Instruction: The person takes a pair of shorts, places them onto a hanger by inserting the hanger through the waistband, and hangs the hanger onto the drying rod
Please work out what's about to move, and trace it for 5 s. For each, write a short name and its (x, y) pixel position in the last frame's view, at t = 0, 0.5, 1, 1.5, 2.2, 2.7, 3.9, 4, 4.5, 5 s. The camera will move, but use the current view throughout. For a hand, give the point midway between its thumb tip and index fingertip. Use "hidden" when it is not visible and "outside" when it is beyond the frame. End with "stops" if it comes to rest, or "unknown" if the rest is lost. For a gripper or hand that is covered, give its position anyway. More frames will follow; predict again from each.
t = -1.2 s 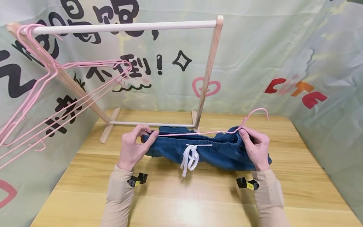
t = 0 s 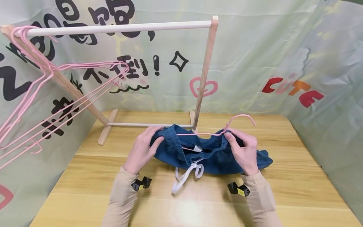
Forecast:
blue shorts with white drawstring: (209, 161) (207, 163) (197, 157) (193, 150) (195, 143) (192, 142) (195, 155) (195, 156) (194, 155) (189, 152)
pink wire hanger: (225, 129) (225, 128) (207, 121) (197, 110) (173, 91) (174, 92) (196, 107) (198, 107) (193, 106) (186, 104)
left hand: (167, 133) (167, 136) (149, 127) (138, 125) (121, 122) (121, 122) (139, 132) (140, 133) (141, 128) (130, 124)
right hand: (229, 132) (229, 132) (232, 131) (241, 131) (269, 128) (264, 124) (258, 129) (258, 129) (255, 129) (251, 128)

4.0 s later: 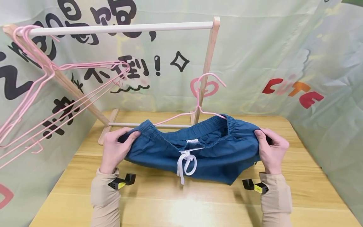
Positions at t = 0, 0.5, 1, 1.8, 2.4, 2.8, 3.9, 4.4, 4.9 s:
blue shorts with white drawstring: (196, 156) (195, 155) (190, 152) (173, 141) (155, 132) (144, 128) (132, 118) (125, 112) (122, 107)
pink wire hanger: (199, 107) (194, 106) (187, 104) (156, 95) (134, 90) (121, 86) (101, 73) (94, 64) (90, 60)
left hand: (141, 133) (142, 128) (131, 124) (103, 121) (80, 123) (68, 121) (51, 118) (46, 116) (46, 112)
right hand: (259, 130) (255, 129) (251, 129) (245, 126) stops

